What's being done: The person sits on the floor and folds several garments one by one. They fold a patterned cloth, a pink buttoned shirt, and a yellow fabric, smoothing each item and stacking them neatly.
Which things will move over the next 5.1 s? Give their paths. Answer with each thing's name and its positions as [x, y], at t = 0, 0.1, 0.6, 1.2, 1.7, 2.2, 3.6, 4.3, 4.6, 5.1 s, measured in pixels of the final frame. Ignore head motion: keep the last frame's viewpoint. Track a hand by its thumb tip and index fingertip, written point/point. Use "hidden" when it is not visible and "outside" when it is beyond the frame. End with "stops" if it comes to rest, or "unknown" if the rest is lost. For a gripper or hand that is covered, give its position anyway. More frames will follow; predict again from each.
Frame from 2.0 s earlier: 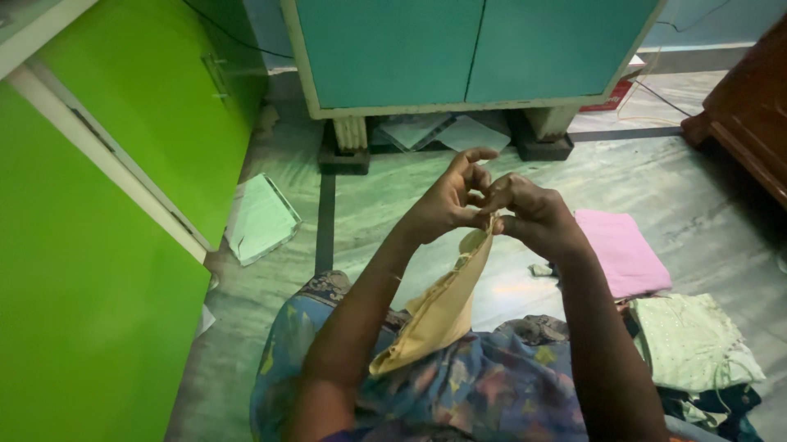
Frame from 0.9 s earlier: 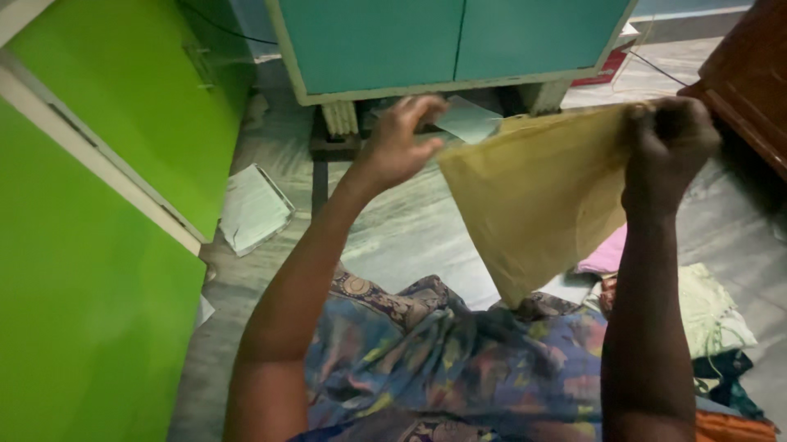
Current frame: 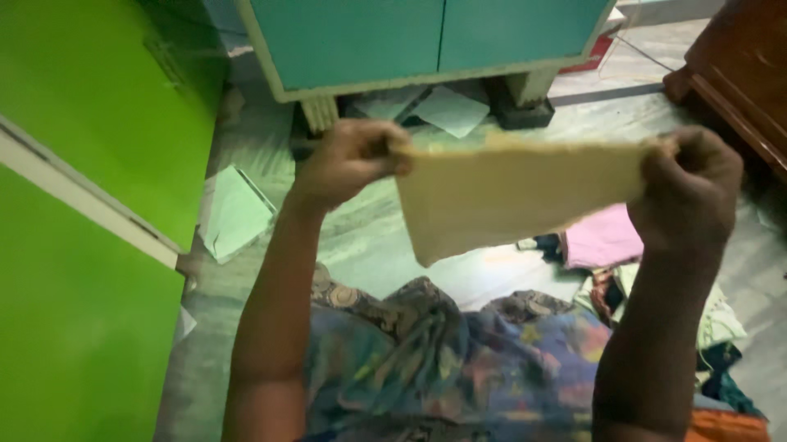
yellow fabric: [510, 194] [495, 198] [457, 140] [426, 223] [426, 223] [423, 232] [361, 215] [371, 210] [365, 211] [378, 221]
left hand: [405, 163]/[409, 157] [399, 151]/[402, 142] [402, 85]/[400, 82] [366, 247]/[370, 246] [416, 284]/[421, 267] [412, 275]/[414, 272] [331, 148]/[331, 132] [339, 156]/[338, 144] [344, 153]/[342, 141] [344, 145]/[339, 141]
right hand: [643, 155]/[656, 161] [615, 145]/[620, 144] [534, 84]/[540, 87] [451, 275]/[453, 271] [430, 272]/[435, 269] [438, 278]/[433, 268] [440, 256]/[434, 257] [461, 237]/[468, 235] [465, 234]/[464, 230] [466, 243]/[465, 240]

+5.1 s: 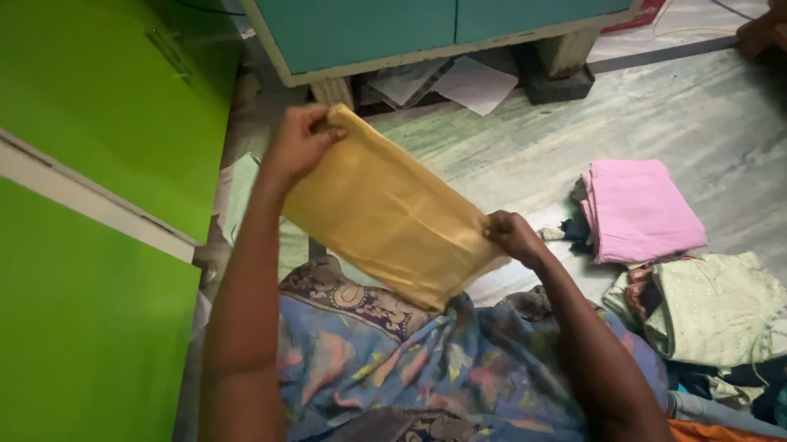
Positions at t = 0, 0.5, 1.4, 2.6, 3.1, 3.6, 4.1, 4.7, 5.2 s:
yellow fabric: [387, 211] [467, 205] [470, 248] [473, 248] [467, 253] [486, 256] [490, 255] stops
left hand: [344, 133]/[339, 128] [378, 182]/[378, 179] [436, 250]/[429, 223] [417, 250]/[400, 243] [411, 241]/[392, 223] [412, 226]/[414, 226] [443, 245]/[439, 242] [435, 261]/[431, 249] [453, 274]/[431, 258]
right hand: [487, 232]/[486, 228] [574, 217]/[563, 209] [445, 257]/[445, 239] [449, 273]/[453, 249] [437, 301]/[439, 276] [434, 304]/[437, 285] [446, 282]/[443, 272] [486, 255]/[484, 253] [490, 254]/[508, 238]

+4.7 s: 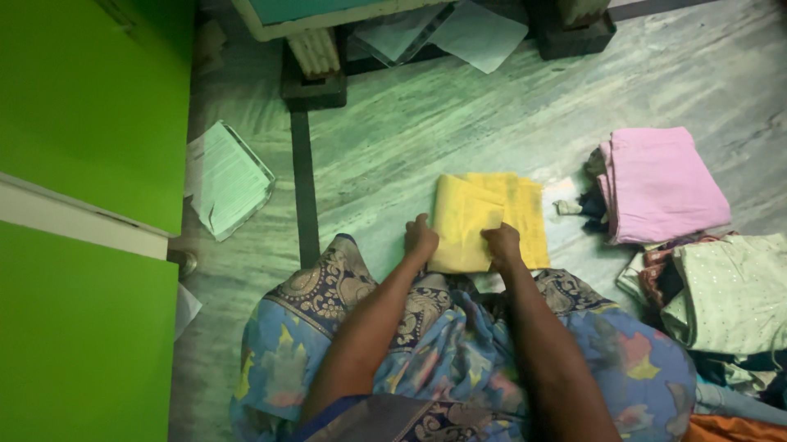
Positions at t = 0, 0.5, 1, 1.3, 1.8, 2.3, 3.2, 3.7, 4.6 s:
left hand: [429, 227]/[424, 214] [448, 241]/[424, 223] [444, 229]/[433, 232] [435, 218]/[424, 222] [436, 217]/[420, 221] [435, 230]/[421, 225] [442, 234]/[423, 225] [443, 242]/[426, 225] [448, 247]/[426, 227]
right hand: [485, 223]/[482, 219] [489, 221]/[509, 204] [444, 240]/[445, 218] [447, 258]/[444, 230] [453, 261]/[446, 243] [458, 249]/[455, 230] [466, 243]/[466, 236] [491, 201]/[510, 193] [484, 193]/[497, 186]

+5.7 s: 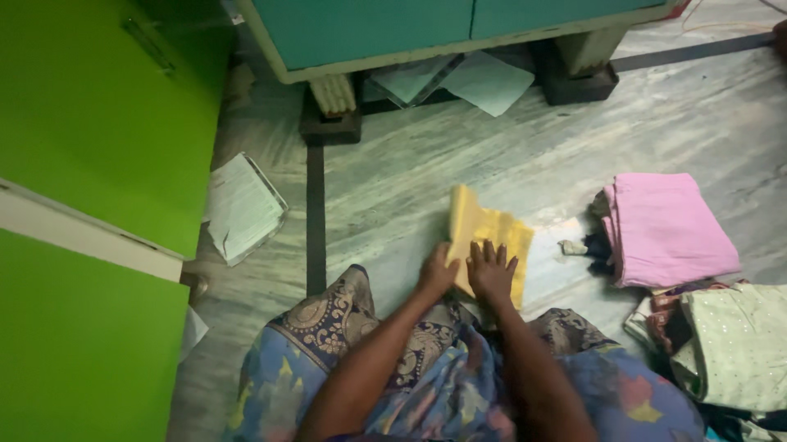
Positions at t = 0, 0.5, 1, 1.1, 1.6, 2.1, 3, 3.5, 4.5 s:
yellow fabric: [488, 246] [495, 247] [486, 245] [482, 247] [469, 237] [462, 220] [483, 250] [483, 257] [481, 257]
left hand: [459, 259]/[450, 243] [472, 258]/[465, 245] [463, 252]/[464, 250] [453, 247]/[462, 250] [451, 240]/[470, 246] [432, 225]/[455, 222] [437, 224]/[483, 240] [436, 224]/[484, 238] [454, 237]/[469, 238]
right hand: [470, 263]/[476, 242] [505, 249]/[495, 239] [489, 247]/[480, 243] [477, 252]/[482, 244] [451, 258]/[453, 248] [490, 249]/[494, 237] [501, 250]/[502, 236] [502, 250]/[496, 240] [497, 256]/[489, 252]

